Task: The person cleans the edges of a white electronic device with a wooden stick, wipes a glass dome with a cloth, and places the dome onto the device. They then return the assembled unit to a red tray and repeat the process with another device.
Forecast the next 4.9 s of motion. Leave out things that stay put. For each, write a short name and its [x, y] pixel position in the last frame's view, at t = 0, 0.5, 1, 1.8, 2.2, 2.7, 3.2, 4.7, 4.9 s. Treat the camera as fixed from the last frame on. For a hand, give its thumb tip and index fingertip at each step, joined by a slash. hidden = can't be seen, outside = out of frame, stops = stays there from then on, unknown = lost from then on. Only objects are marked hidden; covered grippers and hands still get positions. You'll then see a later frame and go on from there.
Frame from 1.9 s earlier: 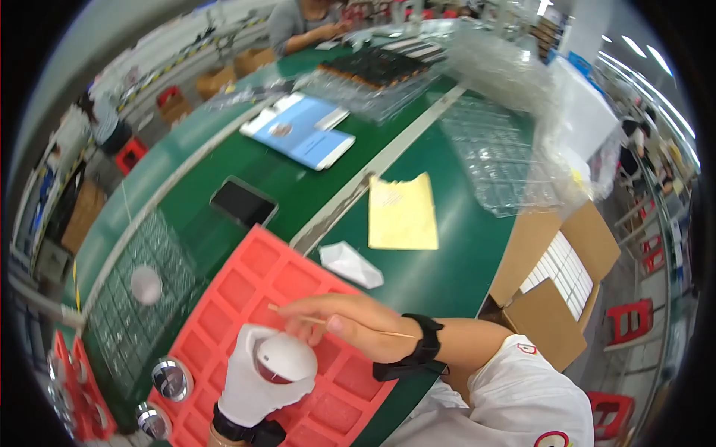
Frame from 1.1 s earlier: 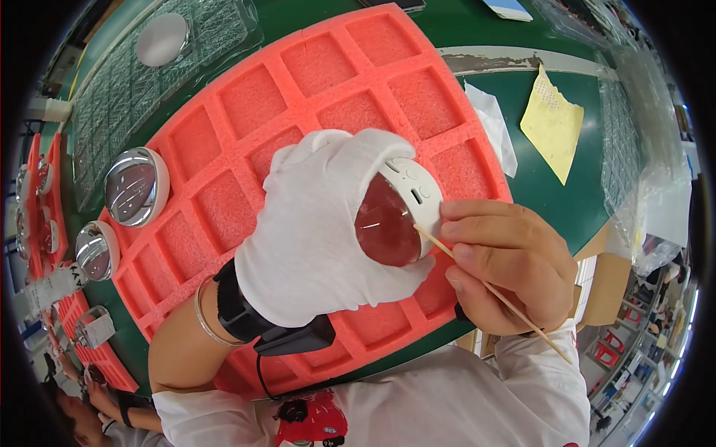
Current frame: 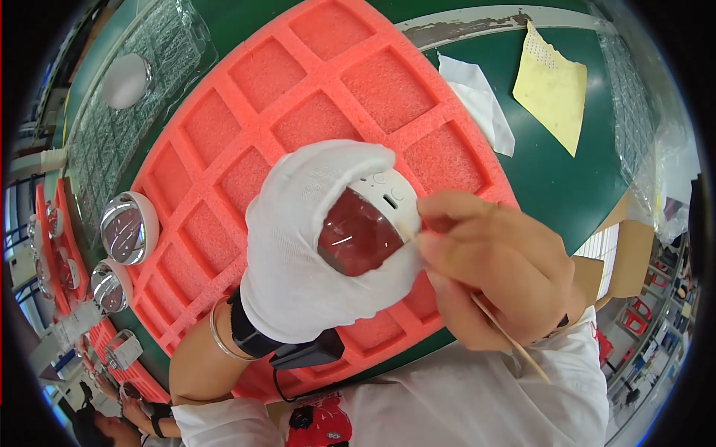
white device with glass dome: [367, 221] [378, 228] [371, 213] [371, 211] [374, 212] [380, 212] [381, 215] [393, 208] [395, 209]
thin wooden stick: [477, 302] [475, 303] [469, 297] [480, 287] [490, 286] [507, 222] [512, 254] [530, 281] [535, 210]
left hand: [394, 242]/[380, 153] [390, 255]/[403, 158] [392, 239]/[384, 150] [397, 234]/[389, 147] [395, 234]/[386, 145] [403, 242]/[384, 143] [399, 244]/[385, 145] stops
right hand: [439, 239]/[441, 238] [444, 256]/[438, 238] [446, 228]/[431, 219] [446, 227]/[434, 219] [454, 234]/[438, 230] [464, 225]/[451, 208] [447, 223]/[430, 206] [457, 211]/[452, 207] [481, 211]/[482, 196]

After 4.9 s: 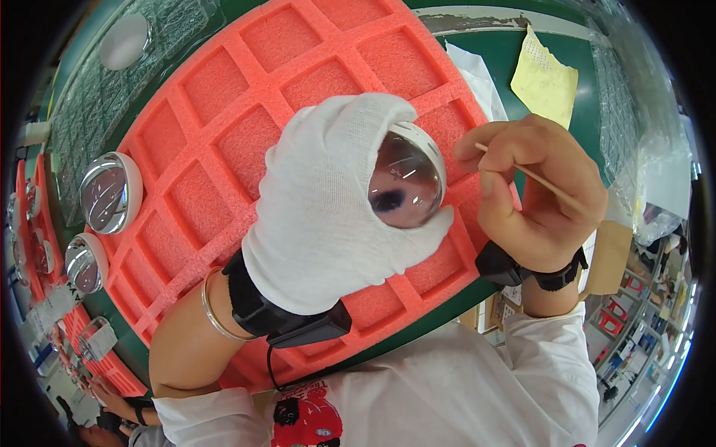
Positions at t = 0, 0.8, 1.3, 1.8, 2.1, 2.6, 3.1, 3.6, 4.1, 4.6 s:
white device with glass dome: [403, 175] [403, 196] [394, 213] [396, 214] [397, 215] [399, 215] [385, 192] [396, 201] [411, 222] [408, 210]
thin wooden stick: [537, 179] [566, 194] [517, 260] [509, 265] [502, 263] [501, 273] [500, 262] [514, 253] [515, 250] [517, 258]
left hand: [411, 208]/[402, 114] [404, 233]/[421, 124] [406, 255]/[422, 137] [416, 245]/[429, 148] [415, 233]/[423, 149] [414, 227]/[427, 150] [426, 205]/[428, 143] [419, 211]/[436, 152] [421, 226]/[445, 159] [426, 212]/[446, 156]
right hand: [485, 180]/[490, 163] [530, 165]/[519, 158] [465, 240]/[480, 221] [461, 245]/[470, 216] [458, 240]/[465, 214] [450, 230]/[460, 211] [442, 208]/[446, 196] [466, 213]/[459, 201] [467, 228]/[465, 214] [465, 215]/[459, 201]

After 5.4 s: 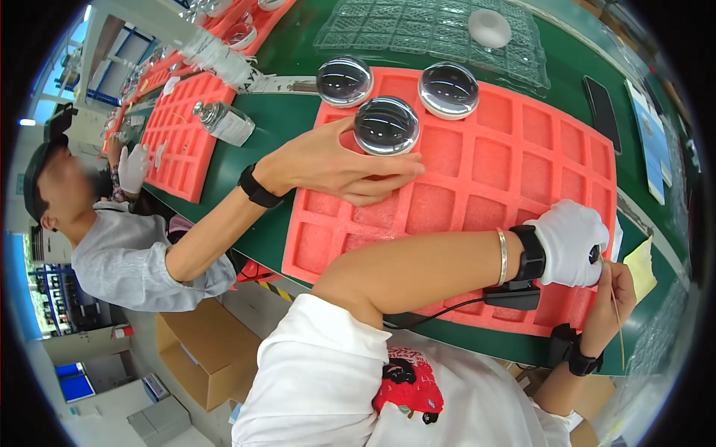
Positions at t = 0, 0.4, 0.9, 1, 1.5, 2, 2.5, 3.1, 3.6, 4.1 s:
white device with glass dome: [593, 253] [596, 255] [602, 254] [603, 255] [590, 249] [576, 242] stops
thin wooden stick: [616, 313] [619, 316] [623, 312] [624, 313] [633, 313] [631, 318] [573, 306] [335, 253] [282, 241] [341, 296]
white device with glass dome: [386, 126] [386, 126] [386, 126] [386, 126] [386, 126] [386, 126] [355, 134] [257, 198] [215, 193] [227, 197]
left hand: [589, 263]/[584, 251] [592, 267]/[583, 255] [592, 266]/[592, 246] [591, 266]/[591, 246] [595, 273]/[590, 249] [368, 140]/[399, 115] [383, 163]/[368, 111] [301, 230]/[248, 157] [245, 241]/[213, 151] [277, 268]/[221, 144]
right hand: [604, 265]/[598, 264] [609, 265]/[603, 267] [614, 268]/[608, 269] [616, 269]/[609, 270] [626, 274]/[619, 273] [627, 274]/[619, 274] [555, 264]/[551, 256] [306, 239]/[307, 226] [259, 236]/[274, 221] [306, 278]/[307, 257]

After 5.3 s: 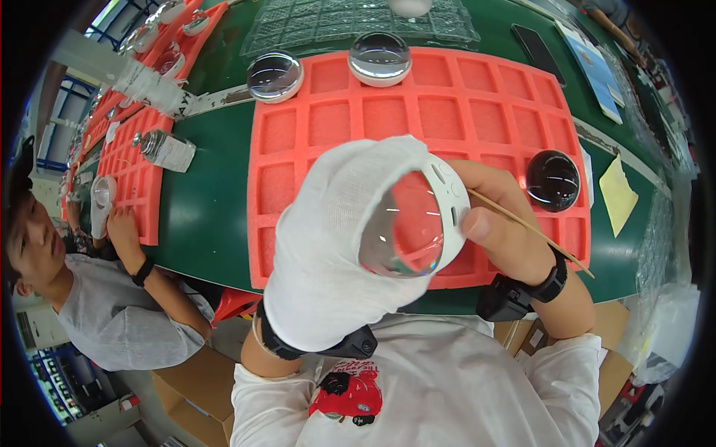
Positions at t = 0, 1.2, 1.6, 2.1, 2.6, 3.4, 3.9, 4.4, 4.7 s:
thin wooden stick: [534, 229] hidden hidden hidden [492, 279] [504, 260] [541, 266] [548, 264] [550, 263]
white device with glass dome: [412, 216] [451, 192] [477, 200] [484, 214] [405, 261] [405, 225] [247, 157] [259, 145] [256, 166]
left hand: [427, 249]/[401, 150] [434, 255]/[399, 113] [454, 262]/[428, 130] [461, 271]/[445, 136] [436, 307]/[379, 183] [412, 263]/[383, 162] [269, 183]/[243, 127] [279, 191]/[263, 97] [278, 213]/[265, 119]
right hand: [454, 209]/[409, 166] [517, 169]/[438, 157] [506, 168]/[437, 165] [511, 174]/[437, 174] [431, 337]/[419, 180] [434, 278]/[418, 155] [491, 258]/[469, 237] [501, 264]/[484, 249] [497, 259]/[481, 247]

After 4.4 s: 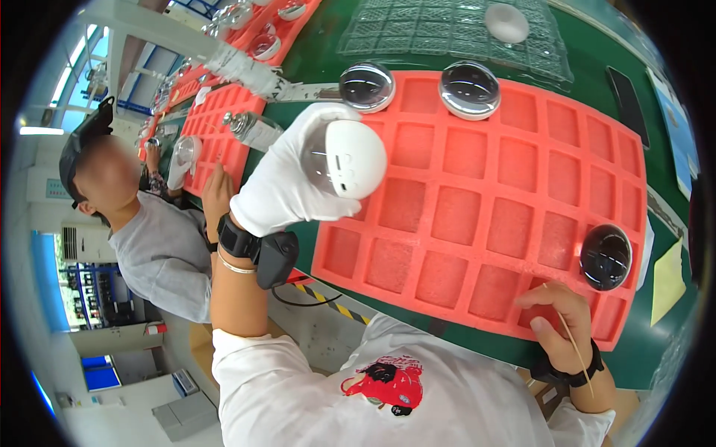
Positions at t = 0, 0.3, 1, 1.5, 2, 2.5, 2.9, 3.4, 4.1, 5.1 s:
thin wooden stick: [572, 339] [574, 340] [570, 341] [566, 345] [573, 350] [574, 346] [576, 353] [634, 347] [670, 301] [667, 320]
white device with glass dome: [345, 159] [338, 181] [352, 186] [349, 184] [345, 182] [410, 132] [406, 135] stops
left hand: [356, 205]/[354, 113] [350, 227]/[353, 138] [342, 210]/[346, 165] [350, 217]/[349, 148] [357, 208]/[340, 149] [420, 159]/[409, 103] [413, 164]/[405, 107] [581, 282]/[623, 226] [592, 289]/[610, 244] [585, 286]/[596, 248]
right hand: [532, 324]/[524, 304] [530, 319]/[522, 302] [530, 325]/[518, 308] [523, 329]/[516, 311] [537, 331]/[529, 312] [535, 323]/[527, 309] [546, 333]/[533, 318] [635, 308]/[629, 299] [660, 276]/[660, 263] [667, 297]/[656, 289]

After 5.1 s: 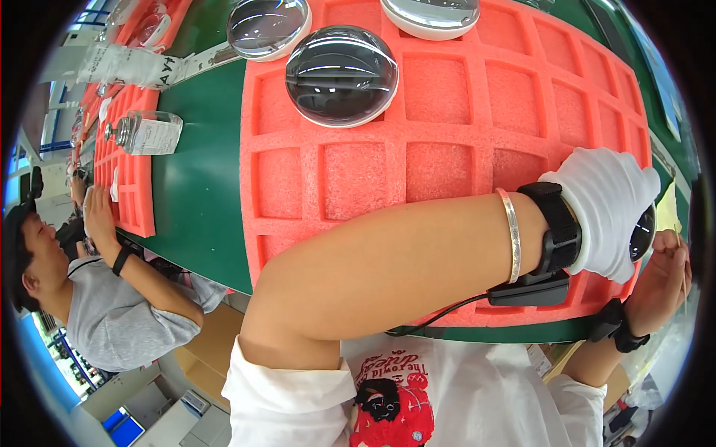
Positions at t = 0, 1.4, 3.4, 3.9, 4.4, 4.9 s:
white device with glass dome: [638, 231] [640, 241] [616, 233] [620, 212] [618, 213] [623, 217]
thin wooden stick: [682, 279] hidden [652, 308] [654, 298] stops
left hand: [611, 255]/[617, 205] [614, 263]/[632, 218] [597, 250]/[613, 197] [609, 245]/[640, 179] [604, 247]/[640, 180] [619, 246]/[642, 185]

